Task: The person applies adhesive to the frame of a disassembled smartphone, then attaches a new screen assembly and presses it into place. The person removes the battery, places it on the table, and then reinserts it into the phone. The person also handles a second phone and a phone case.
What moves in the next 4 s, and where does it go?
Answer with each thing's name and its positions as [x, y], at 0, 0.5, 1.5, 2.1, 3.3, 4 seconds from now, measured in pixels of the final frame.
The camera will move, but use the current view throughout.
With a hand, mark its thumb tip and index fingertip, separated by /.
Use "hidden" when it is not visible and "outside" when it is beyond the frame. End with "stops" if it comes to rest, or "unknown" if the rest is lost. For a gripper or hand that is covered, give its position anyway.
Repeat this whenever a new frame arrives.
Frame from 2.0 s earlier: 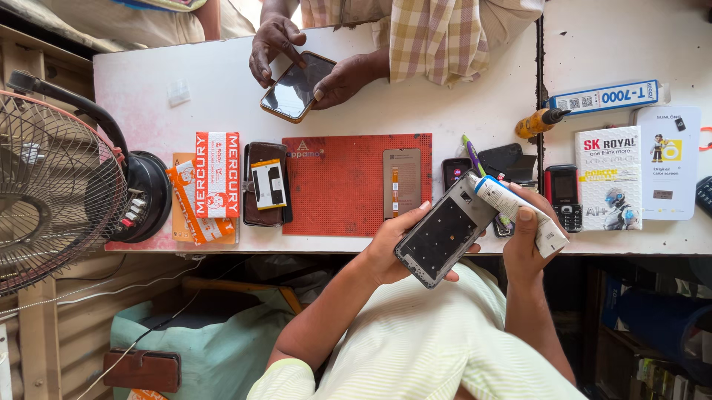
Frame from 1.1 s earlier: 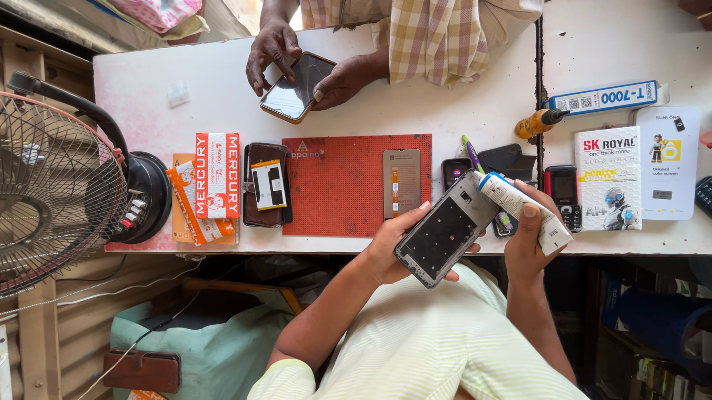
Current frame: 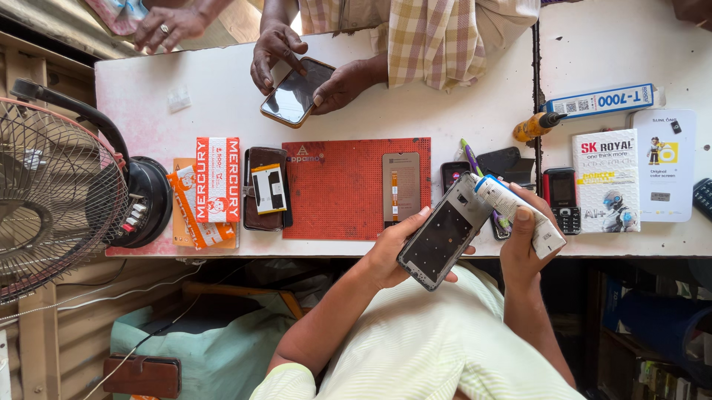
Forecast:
gray smartphone frame: [446, 231] [440, 226] [432, 236] [439, 238] [498, 308] [446, 334]
white and blue adhesive tube: [518, 213] [557, 208] [515, 220] [514, 217] [541, 281] [490, 312]
left hand: [425, 207]/[466, 213] [416, 205]/[451, 192] [425, 262]/[394, 185] [416, 249]/[405, 180] [464, 294]/[470, 229] [413, 316]/[441, 250]
right hand: [524, 210]/[518, 191] [578, 209]/[553, 188] [532, 225]/[492, 202] [529, 218]/[492, 201] [542, 291]/[516, 255] [492, 322]/[475, 281]

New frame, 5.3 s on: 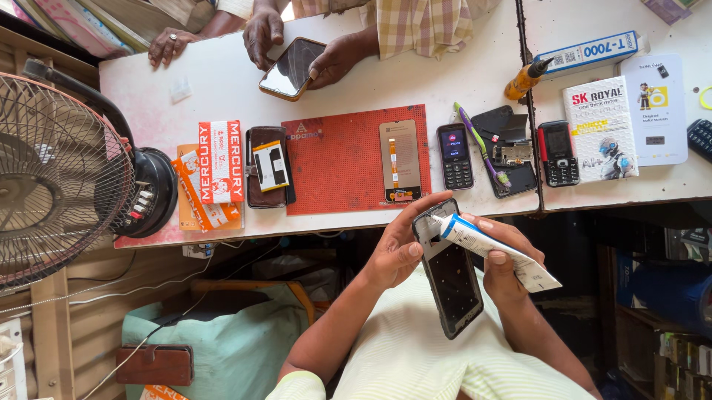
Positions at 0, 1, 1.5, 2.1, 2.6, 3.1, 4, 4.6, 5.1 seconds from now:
gray smartphone frame: [448, 270] [451, 267] [449, 266] [447, 264] [447, 263] [446, 262] [446, 259] [447, 252] [446, 232]
white and blue adhesive tube: [496, 251] [500, 248] [504, 246] [506, 243] [510, 239] [511, 239] [514, 237] [512, 236] [535, 222]
left hand: [417, 249]/[444, 195] [421, 246]/[445, 194] [419, 243]/[444, 194] [417, 243]/[442, 194] [417, 243]/[442, 193] [418, 242]/[443, 191] [421, 247]/[441, 190] [437, 256]/[442, 192] [428, 255]/[404, 181]
right hand: [498, 256]/[486, 224] [501, 251]/[488, 222] [505, 249]/[493, 220] [506, 244]/[497, 216] [510, 241]/[500, 213] [511, 240]/[502, 212] [514, 237]/[509, 213] [512, 238]/[505, 212] [549, 219]/[527, 198]

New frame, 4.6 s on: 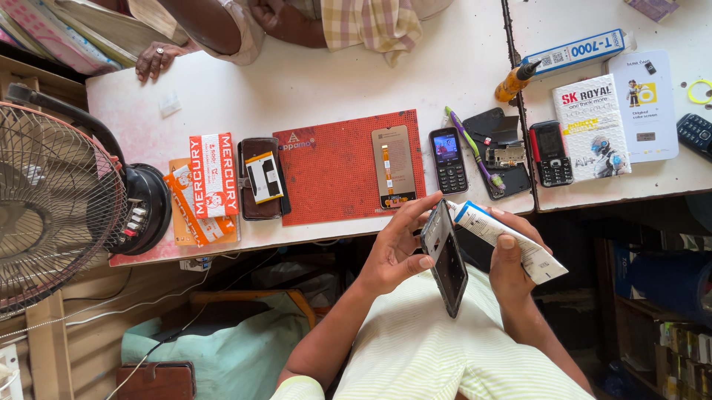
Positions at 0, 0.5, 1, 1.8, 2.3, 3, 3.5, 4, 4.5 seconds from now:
gray smartphone frame: [444, 259] [443, 238] [472, 252] [457, 232] stops
white and blue adhesive tube: [508, 239] [531, 224] [538, 194] [468, 260] [465, 257] [466, 253] [470, 252] stops
left hand: [434, 265]/[437, 198] [425, 263]/[398, 189] [397, 288]/[429, 198] [421, 208]/[460, 209] stops
right hand: [508, 241]/[501, 215] [545, 220]/[522, 200] [560, 196]/[529, 184] [456, 261]/[455, 237] [451, 257]/[450, 234] [452, 252]/[450, 229] [456, 249]/[454, 228] [462, 248]/[460, 226] [462, 250]/[462, 227]

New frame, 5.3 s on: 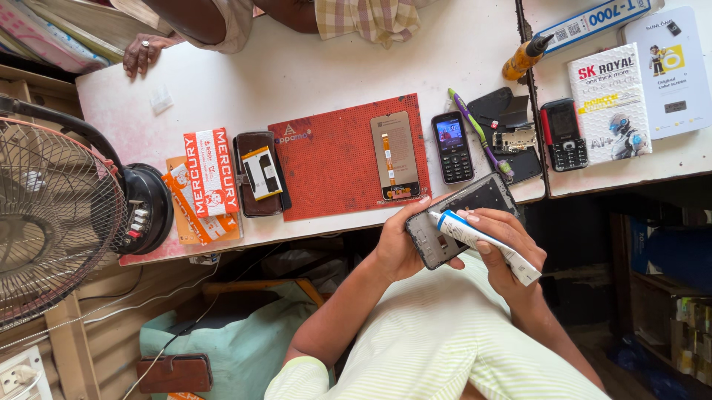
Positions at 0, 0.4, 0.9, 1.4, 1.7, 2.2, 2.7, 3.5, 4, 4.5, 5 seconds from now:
white and blue adhesive tube: [487, 243] [490, 243] [492, 243] [497, 240] [499, 238] [503, 237] [507, 237] [512, 235] [516, 232] stops
right hand: [475, 241]/[472, 219] [477, 239]/[474, 215] [479, 236]/[478, 214] [487, 235]/[484, 213] [489, 234]/[486, 212] [494, 230]/[491, 210] [497, 230]/[493, 210] [504, 227]/[499, 207] [509, 225]/[504, 205] [507, 226]/[502, 206] [511, 224]/[508, 204]

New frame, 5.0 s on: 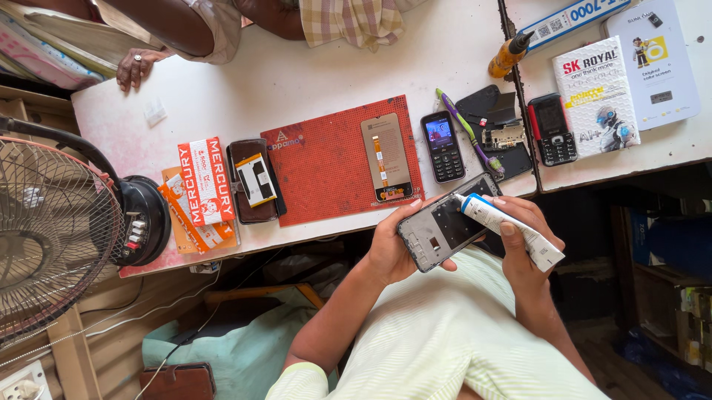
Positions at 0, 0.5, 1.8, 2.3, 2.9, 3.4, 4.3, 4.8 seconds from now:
white and blue adhesive tube: [511, 229] [513, 228] [521, 223] [524, 222] [526, 219] [530, 217] [534, 215] [537, 215]
right hand: [502, 220]/[499, 201] [506, 219]/[500, 202] [513, 214]/[511, 196] [517, 213]/[516, 194] [521, 211]/[518, 193] [525, 209]/[523, 191] [529, 206]/[528, 189] [534, 207]/[532, 190]

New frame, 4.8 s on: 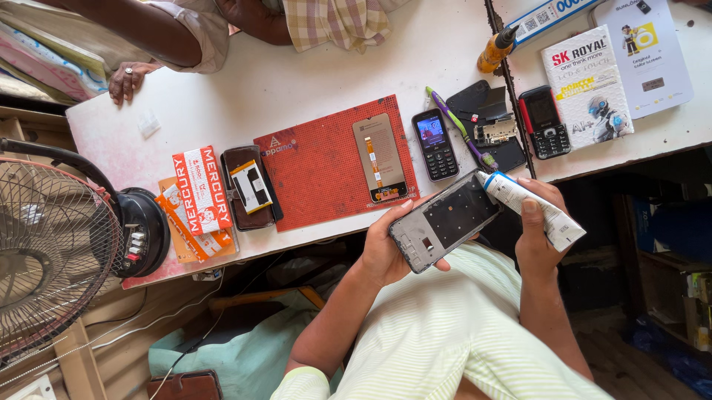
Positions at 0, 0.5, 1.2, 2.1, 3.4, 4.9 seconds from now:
gray smartphone frame: [445, 221] [445, 223] [446, 223] [446, 224] [440, 253] [440, 253]
white and blue adhesive tube: [533, 209] [535, 209] [537, 210] [537, 213] [548, 193] [506, 244]
left hand: [406, 202]/[448, 193] [407, 203]/[448, 195] [407, 203]/[451, 195] [415, 216]/[450, 193] [412, 294]/[448, 197] [405, 234]/[439, 186]
right hand: [529, 202]/[527, 184] [531, 201]/[528, 185] [533, 201]/[530, 186] [531, 206]/[531, 190] [565, 190]/[534, 171] [496, 247]/[492, 216]

